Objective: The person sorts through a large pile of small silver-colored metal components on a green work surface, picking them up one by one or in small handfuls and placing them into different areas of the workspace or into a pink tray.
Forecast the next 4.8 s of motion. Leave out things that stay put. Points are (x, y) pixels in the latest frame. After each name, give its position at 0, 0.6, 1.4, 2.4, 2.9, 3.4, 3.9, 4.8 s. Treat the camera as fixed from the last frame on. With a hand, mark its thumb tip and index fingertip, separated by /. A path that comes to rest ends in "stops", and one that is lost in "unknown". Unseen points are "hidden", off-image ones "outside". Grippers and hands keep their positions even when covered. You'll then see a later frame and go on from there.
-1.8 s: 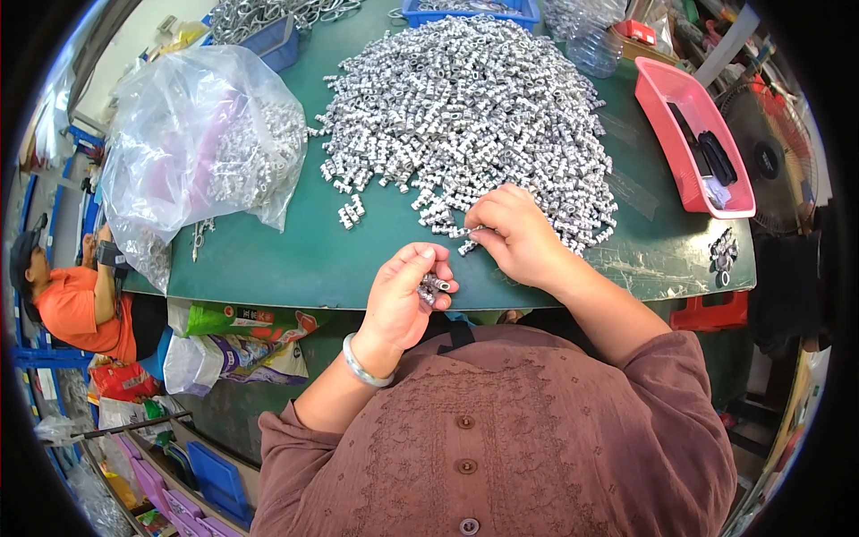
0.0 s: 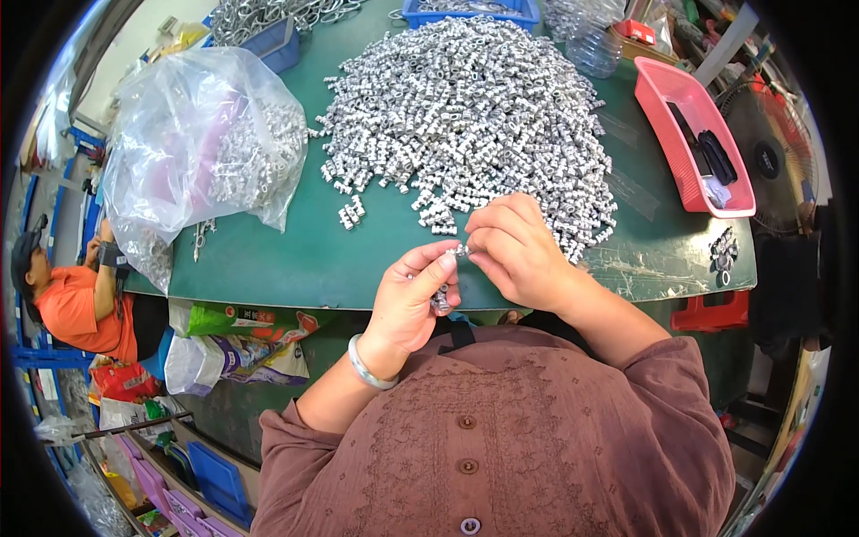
handful of small silver metal parts: (440, 299) (431, 288) (423, 282) (514, 232) (522, 219) (529, 225) (532, 232) (531, 237)
small silver metal sleeve: (458, 251) (442, 255) (435, 249) hidden hidden hidden hidden hidden
small silver metal sleeve: hidden (475, 228) (484, 234) (535, 184) (544, 185) (554, 179) (552, 180) (552, 186)
left hand: (442, 253)/(453, 249) (429, 247)/(446, 248) (421, 242)/(440, 235) (515, 181)/(526, 172) (529, 179)/(547, 179) (539, 182)/(552, 171) (544, 191)/(548, 173) (543, 199)/(545, 179)
right hand: (481, 256)/(480, 245) (486, 237)/(486, 226) (493, 231)/(483, 229) (555, 189)/(545, 186) (560, 193)/(554, 189) (574, 179)/(560, 171) (571, 182)/(555, 165) (570, 189)/(554, 167)

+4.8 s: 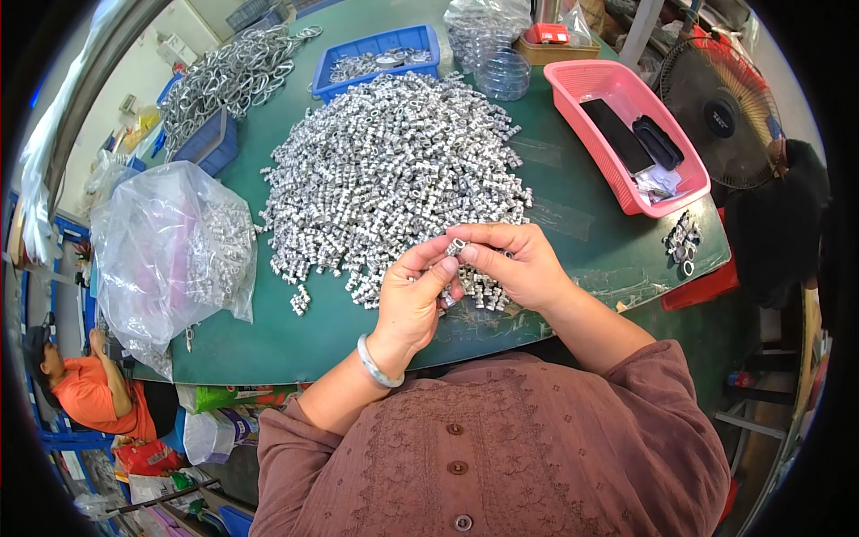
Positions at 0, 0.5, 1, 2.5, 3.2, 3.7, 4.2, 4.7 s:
small silver metal sleeve: (455, 248) (457, 246) (453, 253) (449, 256) (451, 258) (456, 260) (458, 262) (458, 266)
left hand: (450, 261)/(451, 241) (453, 260)/(455, 240) (455, 259)/(460, 243) (433, 256)/(442, 244) (439, 259)/(447, 249) stops
right hand: (468, 250)/(450, 233) (466, 250)/(449, 233) (465, 257)/(448, 245) (465, 257)/(458, 252) (468, 258)/(463, 259) (472, 261)/(465, 259) (475, 264)/(469, 263) (474, 268)/(469, 267)

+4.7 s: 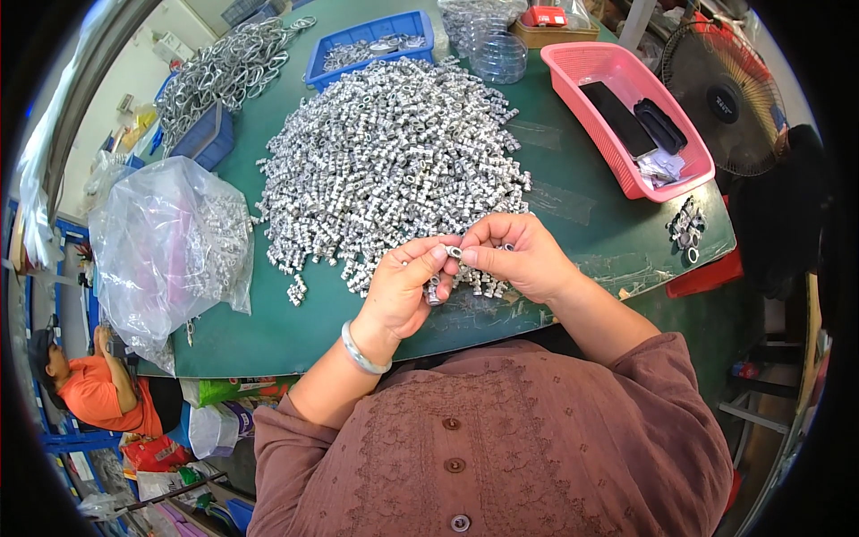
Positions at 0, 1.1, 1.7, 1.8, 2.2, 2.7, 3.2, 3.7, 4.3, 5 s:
handful of small silver metal parts: (434, 290) (441, 296) (439, 297) (439, 291) (416, 279) (419, 309) (404, 312) (406, 313) (379, 319) (399, 329)
small silver metal sleeve: (454, 252) (457, 242) (457, 239) (458, 242) (425, 272) hidden hidden hidden hidden hidden
small silver metal sleeve: hidden hidden hidden hidden hidden (439, 269) (421, 282) (416, 284) hidden hidden
small silver metal sleeve: hidden hidden hidden hidden hidden hidden hidden hidden (435, 290) (415, 300)
left hand: (440, 247)/(455, 241) (451, 254)/(448, 244) (447, 251)/(447, 246) (445, 246)/(450, 246) (404, 246)/(419, 256) (413, 265)/(430, 276) (399, 265)/(412, 279) (399, 271)/(412, 287) (367, 290)/(386, 290) (396, 294)/(415, 289)
right hand: (470, 254)/(464, 254) (472, 238)/(460, 238) (470, 239)/(454, 228) (467, 244)/(452, 230) (473, 267)/(449, 233) (440, 283)/(410, 218) (435, 287)/(417, 262) (426, 288)/(419, 278) (442, 301)/(452, 293) (428, 313)/(437, 296)

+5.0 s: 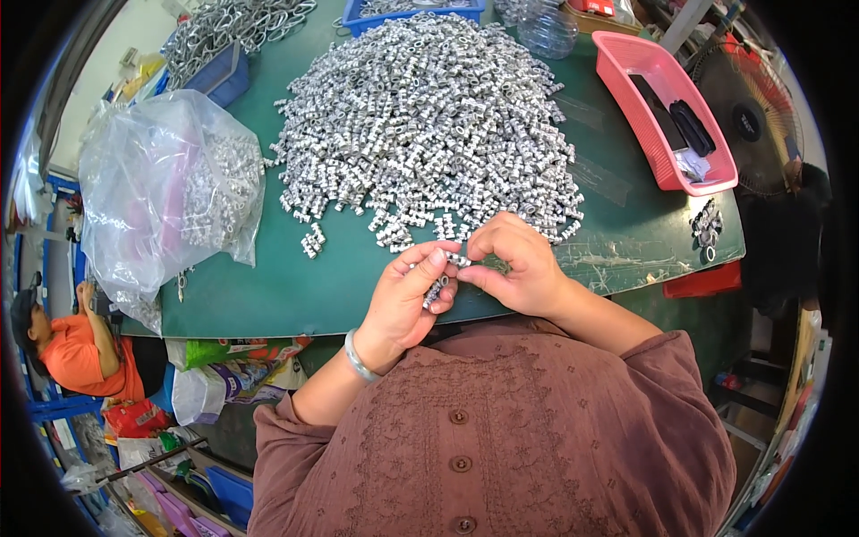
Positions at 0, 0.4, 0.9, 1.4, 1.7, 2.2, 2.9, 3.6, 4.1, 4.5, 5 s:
handful of small silver metal parts: (435, 290) (430, 283) (424, 280) (432, 293) (433, 297) (427, 283) (426, 278) (431, 279) (436, 282) (428, 276) (419, 278)
small silver metal sleeve: hidden hidden (474, 246) (457, 252) (459, 252) (438, 256) (434, 255) hidden hidden hidden hidden
small silver metal sleeve: hidden hidden hidden hidden hidden hidden (464, 231) (461, 242) (457, 245) (433, 253) hidden
left hand: (436, 250)/(455, 247) (425, 245)/(444, 247) (418, 248)/(434, 246) (436, 254)/(455, 238) (434, 255)/(456, 240) (418, 238)/(437, 245) (415, 239)/(433, 243) (425, 243)/(440, 240) (433, 243)/(450, 237) (418, 239)/(435, 247) (409, 244)/(423, 254)
right hand: (468, 274)/(483, 256) (488, 248)/(491, 237) (490, 252)/(490, 240) (477, 253)/(467, 245) (476, 251)/(467, 244) (468, 255)/(465, 238) (482, 253)/(469, 240) (481, 244)/(471, 224) (479, 236)/(466, 238) (472, 245)/(475, 231) (453, 240)/(467, 232)

